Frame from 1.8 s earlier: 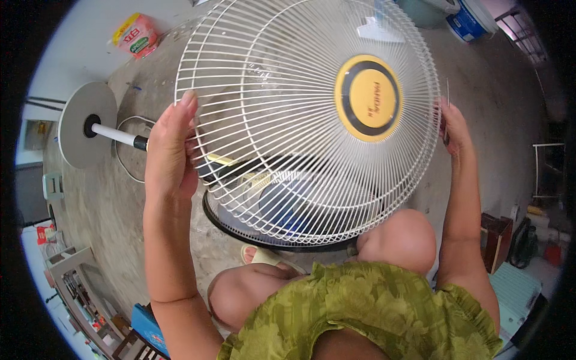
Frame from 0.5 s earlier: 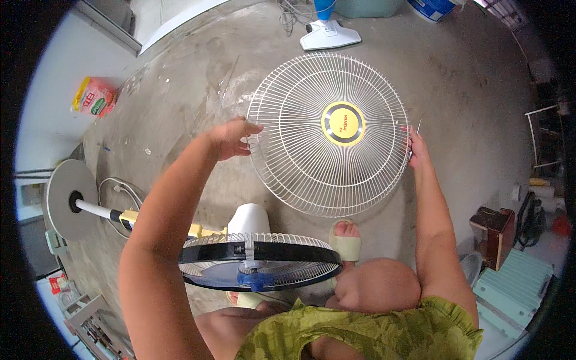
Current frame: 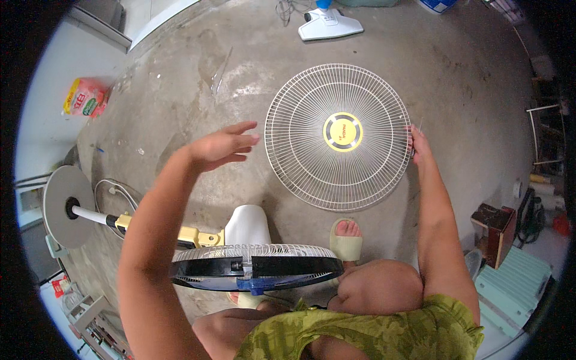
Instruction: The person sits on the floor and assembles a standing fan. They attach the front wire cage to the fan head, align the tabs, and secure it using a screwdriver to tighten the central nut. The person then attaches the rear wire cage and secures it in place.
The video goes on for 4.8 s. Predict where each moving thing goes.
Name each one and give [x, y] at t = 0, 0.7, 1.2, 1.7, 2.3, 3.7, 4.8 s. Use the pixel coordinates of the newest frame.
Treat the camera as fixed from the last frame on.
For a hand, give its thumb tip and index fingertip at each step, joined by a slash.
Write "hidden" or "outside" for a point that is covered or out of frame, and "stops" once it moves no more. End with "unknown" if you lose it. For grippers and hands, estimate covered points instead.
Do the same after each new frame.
white wire front fan cage with yellow badge: [339, 136] [327, 157] stops
standing fan with blue blades: [234, 255] [227, 250] [232, 242] [236, 240] [237, 237] [249, 221] [244, 231]
black plastic fan rim ring: [257, 272] [281, 250] [269, 223] [261, 224] [260, 223] [265, 217] [259, 216]
small dark-handled screwdriver: [417, 139] [389, 158] [345, 186] [321, 153] [339, 158] [362, 195] [366, 216]
left hand: [256, 136]/[255, 128] [180, 277]/[192, 269] [185, 282]/[200, 267] [195, 287]/[186, 270] [195, 288]/[183, 269] [193, 276]/[216, 263] [177, 269]/[176, 256]
right hand: [411, 125]/[403, 128] [343, 265]/[327, 214] [327, 199]/[320, 181] [312, 166]/[311, 164] [325, 174]/[326, 169] [352, 197]/[350, 194] [357, 199]/[349, 206]

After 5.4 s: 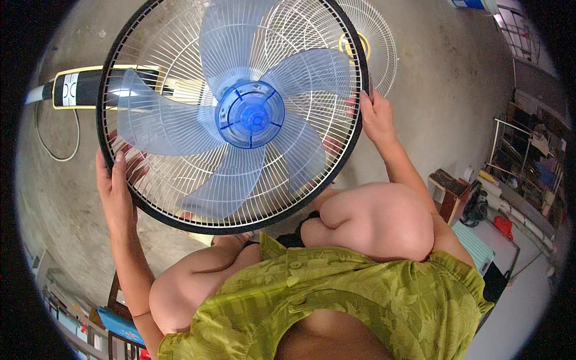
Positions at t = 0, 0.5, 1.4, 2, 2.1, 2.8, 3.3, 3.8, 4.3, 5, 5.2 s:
standing fan with blue blades: [220, 103] [219, 104] [217, 102] [213, 99] stops
left hand: [118, 153]/[115, 135] [116, 155]/[114, 139] [121, 161]/[116, 144] [113, 157]/[119, 148] [112, 155]/[120, 147] [119, 159]/[124, 149] [115, 150]/[124, 145] [121, 142]/[120, 141] [111, 93]/[118, 105] [111, 101]/[115, 105] [109, 103]/[113, 109]

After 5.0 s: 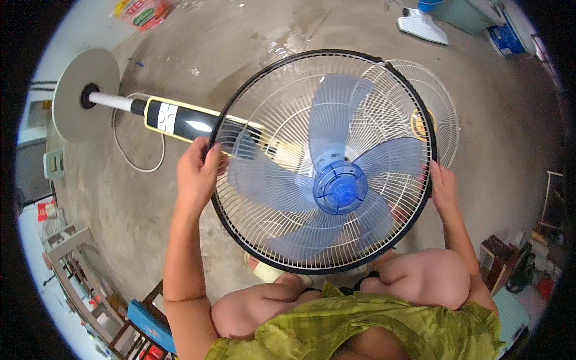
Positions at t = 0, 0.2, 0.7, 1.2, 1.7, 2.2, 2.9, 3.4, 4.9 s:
small dark-handled screwdriver: hidden hidden [457, 119] [379, 58] [375, 54] [369, 49] [372, 50] [365, 51] [413, 43]
left hand: [216, 145]/[219, 149] [214, 147]/[216, 152] [215, 147]/[215, 151] [220, 142]/[218, 146] [219, 137]/[216, 147] [216, 127]/[219, 149] [219, 130]/[217, 148] [219, 134]/[217, 147] [217, 137]/[214, 146]
right hand: [432, 162]/[423, 171] [431, 162]/[423, 173] [440, 116]/[440, 108] [371, 59]/[374, 57] [370, 59]/[372, 55] [358, 54]/[365, 57] [361, 58]/[369, 64] [360, 59]/[370, 60] [395, 42]/[397, 27]

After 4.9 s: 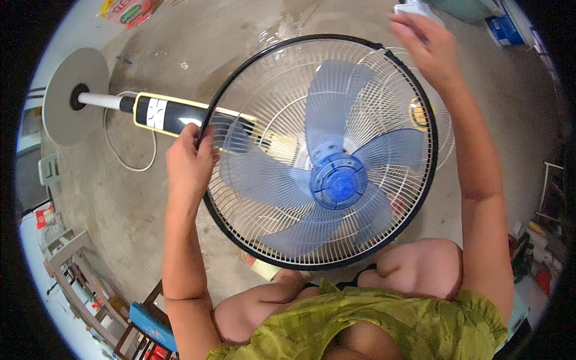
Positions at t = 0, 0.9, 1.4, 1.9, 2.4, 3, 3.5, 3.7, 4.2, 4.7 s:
small dark-handled screwdriver: [414, 30] [437, 163] [437, 160] [440, 153] [449, 129] [448, 140] stops
left hand: [208, 130]/[205, 140] [210, 160]/[212, 123] [211, 158]/[213, 126] [207, 159]/[211, 127] [206, 162]/[207, 123] [207, 142]/[207, 128] [207, 143]/[205, 132] [208, 143]/[205, 134] [206, 139]/[206, 135] [205, 137]/[203, 137]
right hand: [396, 28]/[397, 13] [430, 160]/[431, 143] [431, 157]/[433, 142] [436, 124]/[420, 127] [440, 125]/[427, 126] [432, 147]/[431, 139] [434, 146]/[436, 144] [434, 147]/[439, 145] [436, 147]/[441, 147] [438, 147]/[447, 147]

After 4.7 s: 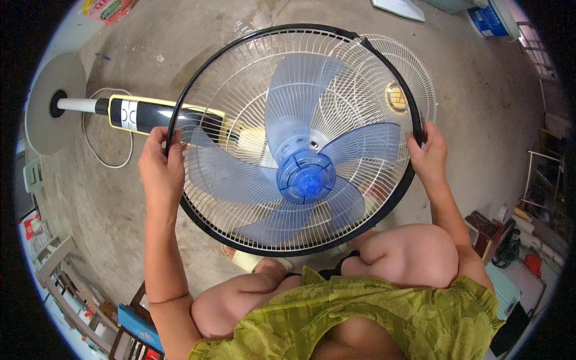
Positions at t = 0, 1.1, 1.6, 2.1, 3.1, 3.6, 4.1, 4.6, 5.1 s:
standing fan with blue blades: [275, 149] [261, 153] [257, 154] [265, 151] [273, 145] [275, 145] [281, 150] [280, 146] [276, 150]
black plastic fan rim ring: [294, 139] [287, 135] [273, 153] [280, 151] [289, 151] [288, 149] [289, 154] [287, 148] [284, 152]
small dark-handled screwdriver: [424, 130] [398, 46] [312, 23] [369, 75] [418, 140] [420, 148] [423, 156] [417, 145] hidden
left hand: [176, 136]/[174, 136] [199, 205]/[186, 186] [205, 204]/[196, 189] [212, 204]/[201, 184] [208, 203]/[200, 185] [207, 205]/[196, 187] [198, 203]/[193, 186] [196, 200]/[191, 188] [189, 193]/[189, 183]
right hand: [411, 135]/[420, 135] [394, 56]/[391, 37] [310, 33]/[292, 18] [314, 37]/[296, 19] [404, 143]/[400, 129] [408, 120]/[406, 121] [413, 139]/[405, 136] [410, 138]/[402, 139] [412, 131]/[407, 136]

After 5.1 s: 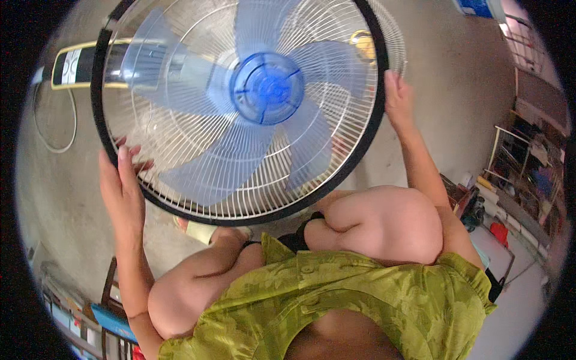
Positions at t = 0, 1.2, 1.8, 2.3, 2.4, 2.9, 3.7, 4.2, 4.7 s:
standing fan with blue blades: [229, 85] [225, 87] [223, 79] [223, 78] [223, 78] [224, 78] [220, 74] [223, 75] [225, 75]
left hand: [124, 149]/[126, 138] [161, 184]/[135, 148] [129, 145]/[112, 118] [114, 109]/[102, 71] [114, 107]/[103, 70] [112, 98]/[106, 62] [117, 105]/[108, 75] [119, 113]/[115, 97] [117, 113]/[112, 95]
right hand: [390, 77]/[383, 85] [394, 81]/[385, 85] [390, 83]/[382, 88] [390, 83]/[380, 89] [391, 83]/[380, 89] [392, 83]/[381, 91] [391, 74]/[385, 81] [391, 61]/[389, 68] [390, 62]/[386, 70]

